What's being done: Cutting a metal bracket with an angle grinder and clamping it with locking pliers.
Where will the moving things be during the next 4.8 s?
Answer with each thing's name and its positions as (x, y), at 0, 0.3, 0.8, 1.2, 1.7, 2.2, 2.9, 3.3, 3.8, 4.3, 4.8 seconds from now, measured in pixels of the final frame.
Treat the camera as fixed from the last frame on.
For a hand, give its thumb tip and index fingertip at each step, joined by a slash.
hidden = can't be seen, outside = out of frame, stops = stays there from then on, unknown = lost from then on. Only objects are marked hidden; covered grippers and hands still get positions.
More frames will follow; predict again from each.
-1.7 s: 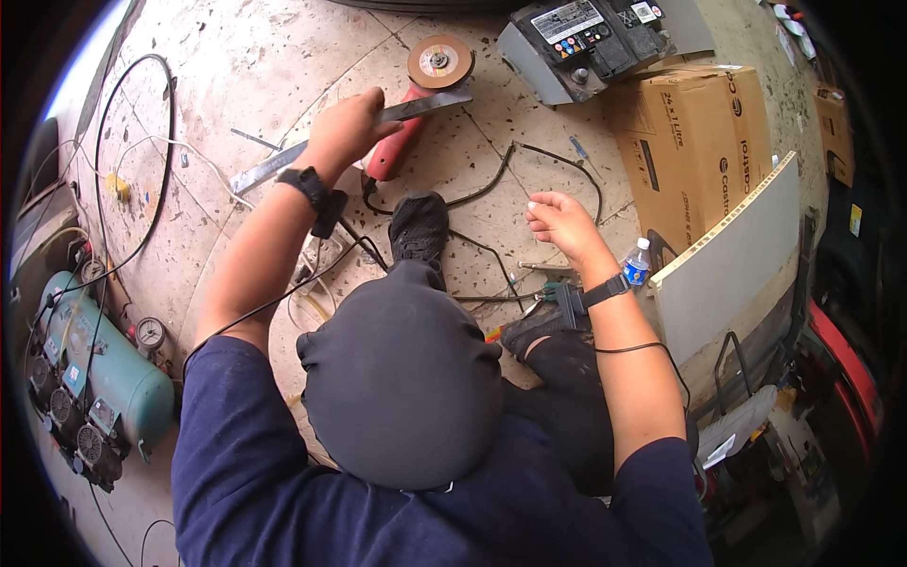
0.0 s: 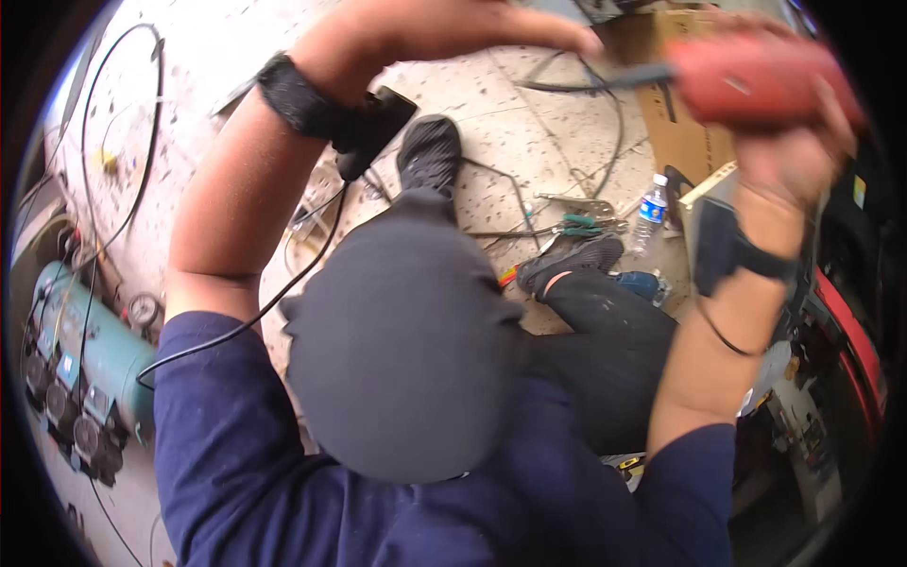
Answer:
red angle grinder: (758, 82) (836, 286) (819, 300) (814, 309) (814, 301) (812, 310) (817, 316) (818, 324) (805, 314) (821, 227) (839, 196)
black power cord with plug: (365, 176) (365, 176) (365, 176) (360, 147) (360, 141) (319, 239) (345, 247) (350, 248) (354, 251) hidden hidden
left hand: (555, 22)/outside (298, 183)/(296, 180) (327, 172)/(325, 169) (302, 110)/(277, 115) (316, 82)/(307, 89) (284, 166)/(287, 184) (318, 202)/(314, 199) (320, 204)/(321, 204) (333, 199)/(333, 201) (473, 53)/(484, 10) (762, 253)/(807, 179)
right hand: (821, 89)/(782, 32) (848, 304)/(840, 238) (828, 315)/(823, 261) (819, 323)/(815, 274) (823, 315)/(817, 261) (831, 324)/(829, 260) (822, 334)/(822, 275) (824, 342)/(827, 284) (824, 328)/(819, 267) (862, 245)/(840, 175) (849, 171)/(828, 140)

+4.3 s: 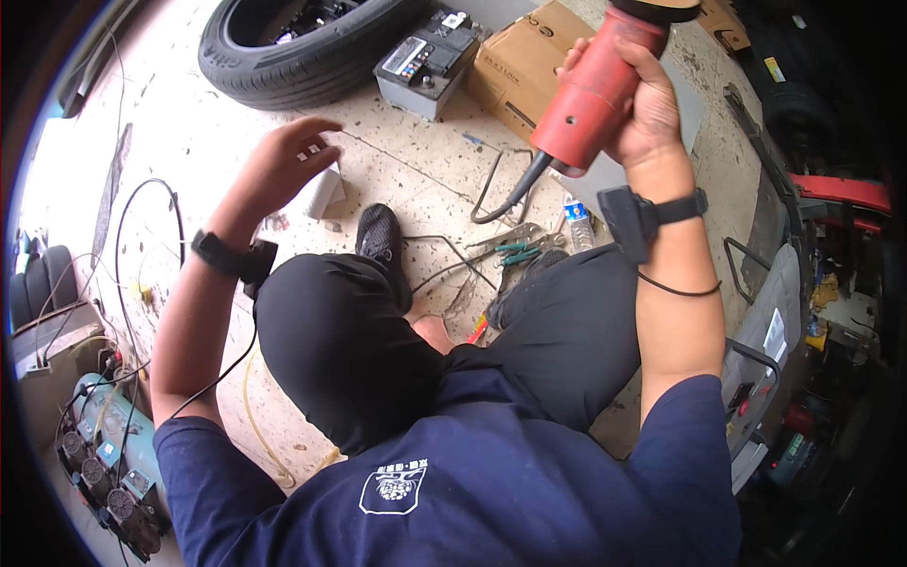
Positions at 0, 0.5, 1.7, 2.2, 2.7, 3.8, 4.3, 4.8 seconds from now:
red angle grinder: (604, 82) (578, 48) (581, 103) (597, 111) (614, 122) (580, 127) (563, 126) (556, 121)
long metal bracket: hidden hidden (286, 140) (308, 74) (342, 71) (323, 77) stops
left hand: (337, 152)/(338, 129) (522, 133)/(526, 68) (303, 130)/(298, 122) (361, 74)/(344, 57) (413, 72)/(380, 66) (354, 81)/(356, 70) (338, 80)/(353, 70) (341, 80)/(348, 73)
right hand: (620, 46)/(588, 38) (575, 26)/(558, 30) (573, 110)/(565, 113) (581, 131)/(570, 125) (594, 140)/(588, 130) (568, 162)/(566, 129) (551, 164)/(547, 127) (544, 164)/(547, 128)

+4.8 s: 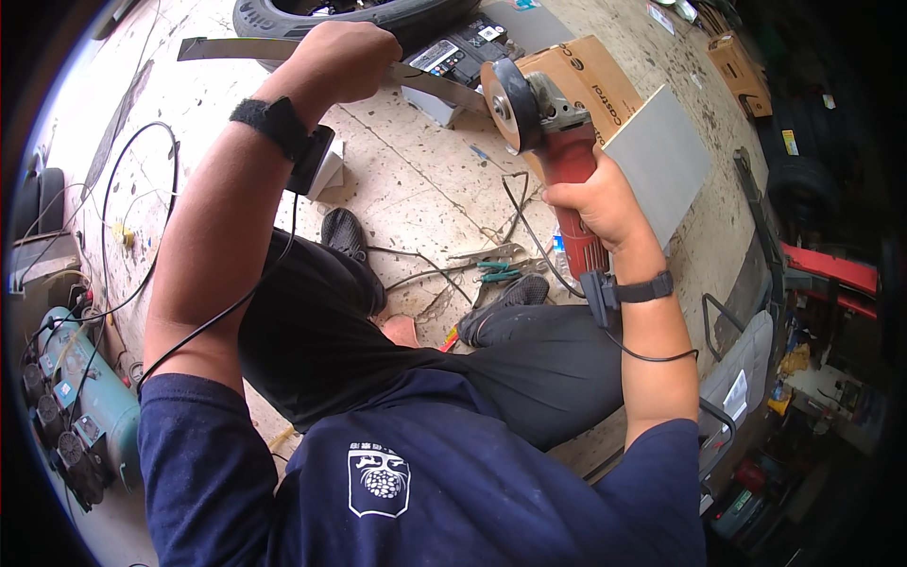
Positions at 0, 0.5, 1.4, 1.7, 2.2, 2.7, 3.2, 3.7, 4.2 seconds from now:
red angle grinder: (564, 153) (563, 150) (558, 140) (562, 140) (561, 141) (592, 123) (560, 108) stops
long metal bracket: (340, 58) (338, 56) (327, 55) (329, 53) (325, 55) (353, 70) (374, 77) stops
left hand: (364, 69)/(373, 63) (357, 67)/(375, 61) (351, 65)/(365, 61) (356, 65)/(368, 62) (358, 63)/(363, 61) (404, 66)/(369, 76) (420, 89)/(393, 85) (416, 88)/(399, 81) (422, 93)/(398, 91)
right hand: (544, 193)/(553, 157) (544, 190)/(553, 155) (539, 179)/(551, 144) (540, 178)/(552, 143) (541, 178)/(553, 145) (565, 144)/(579, 115) (559, 144)/(591, 99) (565, 142)/(595, 105) (565, 143)/(596, 104)

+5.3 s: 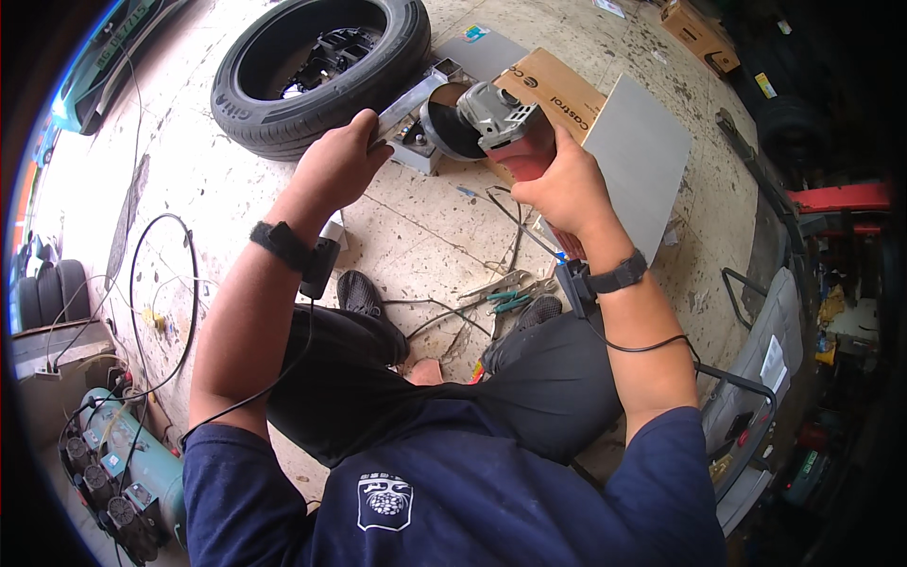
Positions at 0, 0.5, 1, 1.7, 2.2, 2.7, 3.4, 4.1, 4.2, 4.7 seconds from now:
long metal bracket: (347, 149) (341, 146) (339, 147) (336, 146) (330, 143) (329, 143) stops
left hand: (390, 147)/(369, 137) (380, 143)/(360, 133) (380, 143)/(360, 134) (376, 141)/(357, 129) (369, 140)/(352, 127) (368, 140)/(351, 125) stops

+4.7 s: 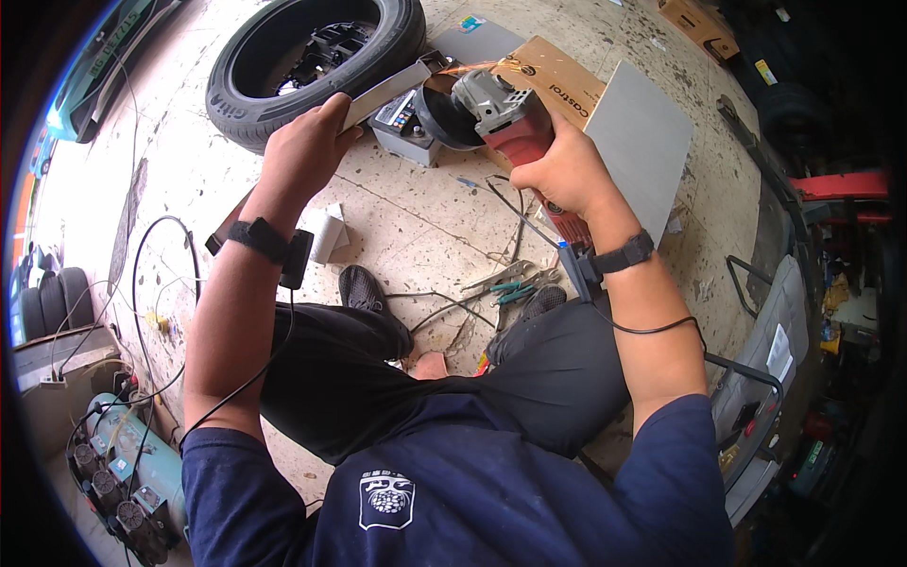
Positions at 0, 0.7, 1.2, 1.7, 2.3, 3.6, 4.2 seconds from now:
long metal bracket: (316, 137) (318, 134) (316, 137) (315, 137) (317, 137) (333, 146) (334, 147)
left hand: (358, 129)/(338, 118) (354, 136)/(335, 127) (341, 143)/(332, 128) (340, 141)/(330, 128) (342, 142)/(332, 130) (354, 159)/(353, 158) (356, 162)/(354, 160)
right hand: (518, 172)/(530, 122) (524, 172)/(537, 126) (519, 175)/(530, 127) (517, 176)/(529, 129) (516, 175)/(529, 128) (532, 158)/(547, 111) (536, 159)/(547, 109)

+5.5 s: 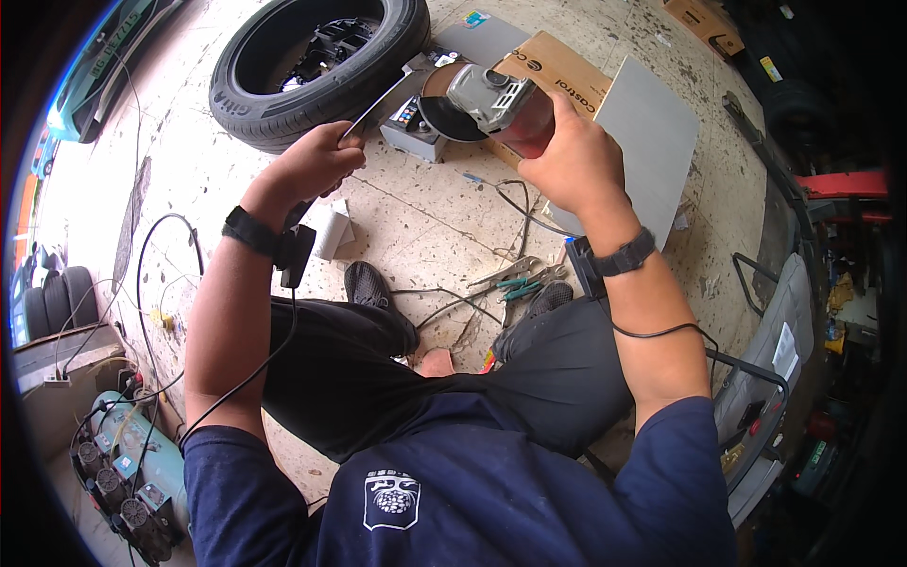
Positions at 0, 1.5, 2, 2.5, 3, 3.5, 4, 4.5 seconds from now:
long metal bracket: (337, 143) (323, 131) (322, 130) (321, 129) stops
left hand: (363, 156)/(357, 157) (347, 137)/(337, 121) (345, 135)/(340, 115) (344, 134)/(340, 113) (341, 136)/(336, 113) (340, 136)/(332, 119) stops
right hand: (538, 156)/(552, 110) (529, 173)/(535, 118) unknown

